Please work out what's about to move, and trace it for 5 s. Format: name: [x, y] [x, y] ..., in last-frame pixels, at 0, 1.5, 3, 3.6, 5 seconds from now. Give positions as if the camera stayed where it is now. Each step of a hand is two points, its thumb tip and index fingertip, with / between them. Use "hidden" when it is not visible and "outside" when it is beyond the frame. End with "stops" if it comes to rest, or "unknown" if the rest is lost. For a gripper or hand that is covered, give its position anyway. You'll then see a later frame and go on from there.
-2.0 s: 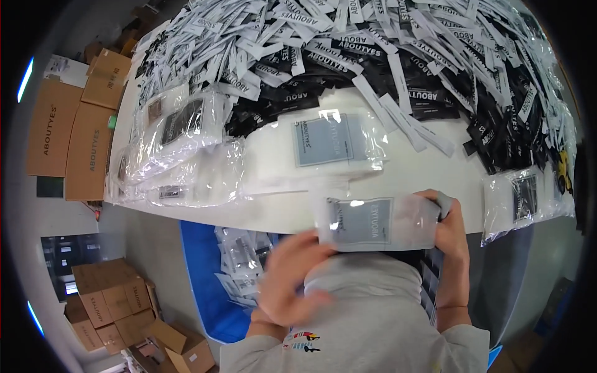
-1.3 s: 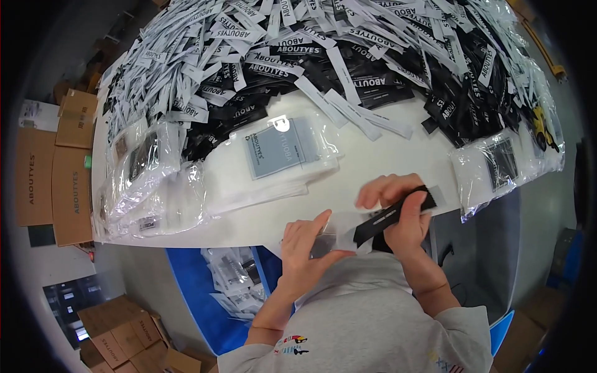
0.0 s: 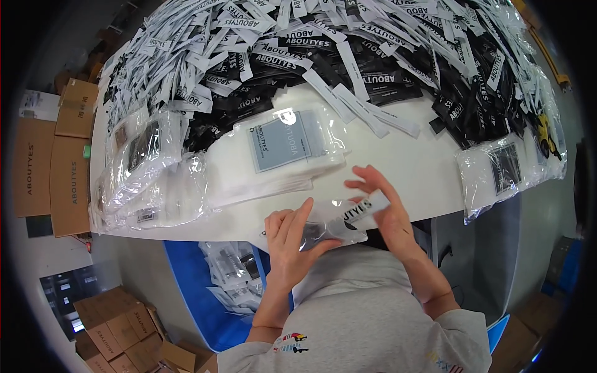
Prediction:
clear printed zip bag: [319, 231] [346, 240] [241, 276] hidden hidden
clear printed zip bag: hidden hidden [282, 145] [273, 149] [320, 235]
bunch of black and white sachets: hidden hidden [434, 125] [411, 189] [384, 223]
left hand: [333, 241]/[310, 202] [339, 229]/[335, 223] [230, 264]/[221, 257] [283, 191]/[289, 171] [336, 255]/[327, 219]
right hand: [387, 215]/[358, 173] [355, 240]/[350, 219] [416, 116]/[417, 106] [392, 173]/[386, 181] [367, 218]/[360, 201]

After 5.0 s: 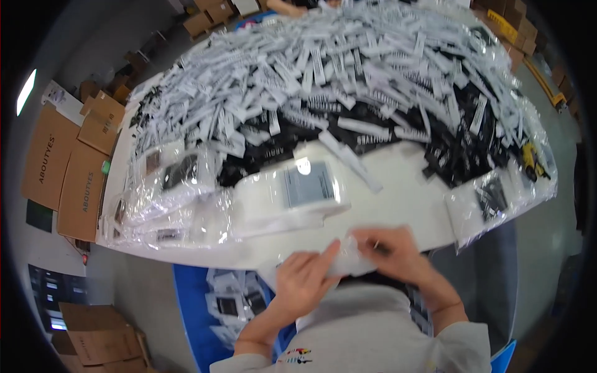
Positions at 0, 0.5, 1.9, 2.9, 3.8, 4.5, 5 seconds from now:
clear printed zip bag: [328, 261] [335, 263] [351, 267] hidden hidden hidden hidden
bunch of black and white sachets: [381, 248] [365, 245] [351, 275] hidden hidden hidden hidden
clear zip bag with black label: hidden hidden [296, 189] [296, 189] [318, 210] [392, 218] [440, 220]
bunch of black and white sachets: hidden hidden hidden hidden [383, 223] [367, 260] [467, 229]
left hand: [341, 280]/[335, 246] [348, 278]/[337, 241] [338, 251]/[339, 245] [282, 261]/[279, 241] [306, 237]/[318, 224] [340, 232]/[345, 224] [375, 246]/[376, 227]
right hand: [367, 244]/[361, 231] [374, 233]/[347, 226] [355, 250]/[354, 250] [392, 155]/[389, 149] [362, 224]/[360, 230] [367, 251]/[367, 242] [451, 212]/[448, 218]

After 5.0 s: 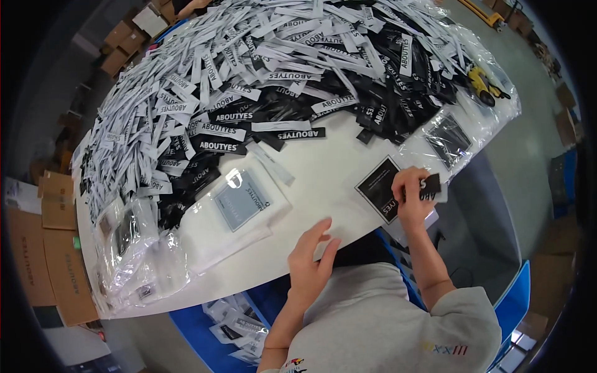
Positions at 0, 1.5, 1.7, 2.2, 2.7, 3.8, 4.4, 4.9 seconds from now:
clear zip bag with black label: [392, 191] [310, 219] [300, 214] [281, 237] [298, 272] [283, 271] [300, 265] [311, 266]
bunch of black and white sachets: [429, 187] [360, 227] [339, 238] [365, 252] [394, 212] [317, 254] [317, 269] [317, 279]
left hand: [331, 237]/[325, 218] [330, 250]/[315, 215] [318, 240]/[303, 213] [319, 270]/[295, 242] [322, 275]/[295, 242] [316, 274]/[282, 241] [323, 277]/[303, 249] [304, 265]/[298, 257]
right hand: [404, 174]/[403, 182] [343, 233]/[344, 223] [335, 232]/[327, 227] [343, 248]/[323, 234] [413, 197]/[374, 217] [321, 260]/[297, 213] [322, 252]/[324, 249] [314, 258]/[317, 256]

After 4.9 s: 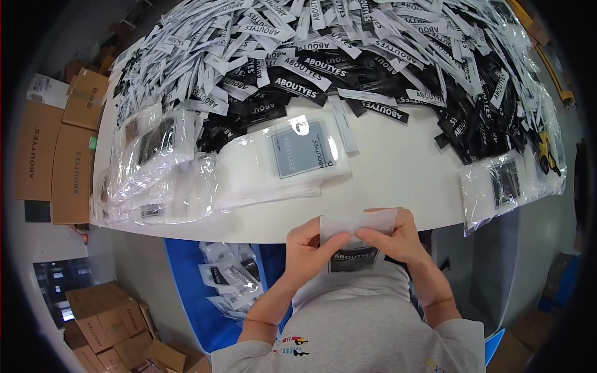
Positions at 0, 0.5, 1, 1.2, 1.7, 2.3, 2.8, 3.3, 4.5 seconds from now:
clear zip bag with black label: [354, 242] [339, 248] [321, 265] [253, 275] [232, 281] hidden hidden hidden hidden
bunch of black and white sachets: [353, 257] [341, 257] [323, 271] [256, 283] hidden hidden hidden hidden hidden
stack of clear printed bags: [284, 160] [284, 160] [284, 160] [284, 160] [274, 165] [274, 257] [311, 190] [290, 151] [280, 173]
clear printed zip bag: hidden hidden hidden hidden hidden hidden hidden [292, 150] [284, 182]
left hand: [346, 239]/[343, 228] [319, 232]/[323, 227] [306, 243]/[307, 241] [230, 262]/[235, 265] [265, 246]/[267, 232] [270, 270]/[260, 253] [308, 179]/[327, 162] [284, 185]/[284, 162] [268, 215]/[274, 205]
right hand: [360, 235]/[361, 234] [350, 229]/[348, 226] [345, 239]/[337, 235] [341, 212]/[330, 193] [272, 168]/[265, 145] [322, 238]/[313, 194] [405, 185]/[407, 164] [393, 172]/[393, 162] [337, 204]/[336, 219]

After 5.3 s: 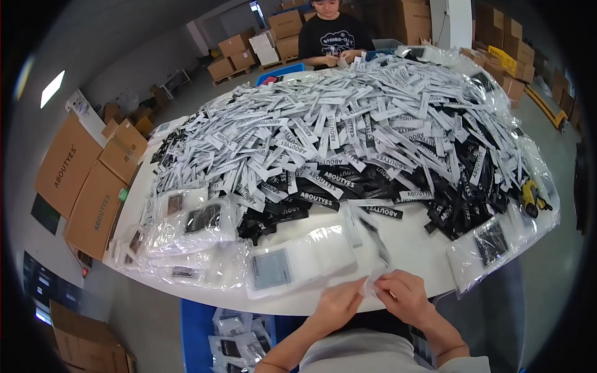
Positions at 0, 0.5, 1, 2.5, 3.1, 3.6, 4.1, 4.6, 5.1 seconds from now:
clear printed zip bag: [375, 254] [332, 318] [324, 328] [327, 306] [341, 301] [354, 311] [279, 343] [255, 343] hidden
bunch of black and white sachets: [376, 207] [376, 207] [379, 204] hidden [340, 311] [353, 321] [276, 348] hidden hidden
clear printed zip bag: [301, 258] [301, 258] [301, 258] [301, 258] [301, 258] [301, 258] [301, 258] [301, 258] [310, 247]
bunch of black and white sachets: hidden hidden hidden hidden hidden hidden hidden [364, 219] [420, 209]
left hand: [362, 290]/[362, 279] [356, 350]/[358, 315] [327, 319]/[319, 286] [336, 320]/[337, 295] [342, 305]/[335, 290] [352, 303]/[349, 296] [266, 329]/[269, 331] [290, 293]/[293, 271] [315, 274]/[315, 257]
right hand: [377, 292]/[381, 287] [377, 318]/[366, 313] [386, 216]/[380, 205] [357, 313]/[348, 299] [372, 294]/[361, 282] [361, 302]/[360, 300] [364, 235]/[365, 232] [378, 224]/[376, 215] [408, 209]/[409, 205]

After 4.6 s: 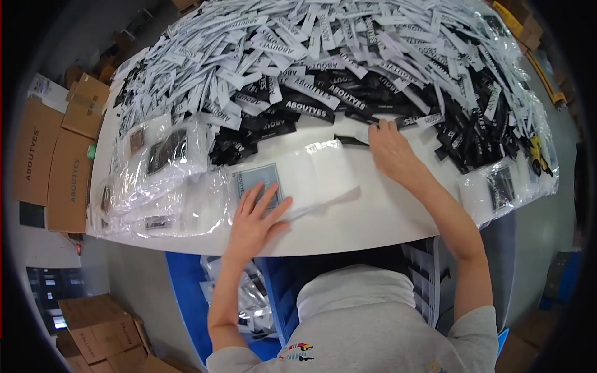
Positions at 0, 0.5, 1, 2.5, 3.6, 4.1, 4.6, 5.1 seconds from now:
clear printed zip bag: [294, 180] [308, 171] [338, 192] [363, 233] [367, 244] [374, 254] [377, 235] [379, 252]
bunch of black and white sachets: [366, 138] [437, 135] [402, 189] [460, 205] [351, 255] [358, 254] [365, 252] [372, 258]
left hand: [282, 227]/[284, 202] [311, 204]/[310, 182] [314, 215]/[326, 202] [358, 249]/[362, 215] [360, 268]/[358, 228] [365, 255]/[360, 247] [356, 242]/[353, 225] [361, 242]/[363, 238]
right hand: [382, 145]/[380, 134] [423, 133]/[424, 128] [386, 191]/[383, 201] [439, 212]/[431, 203] [372, 246]/[373, 239] [372, 254]/[365, 244] [377, 238]/[371, 223] [383, 240]/[378, 231]

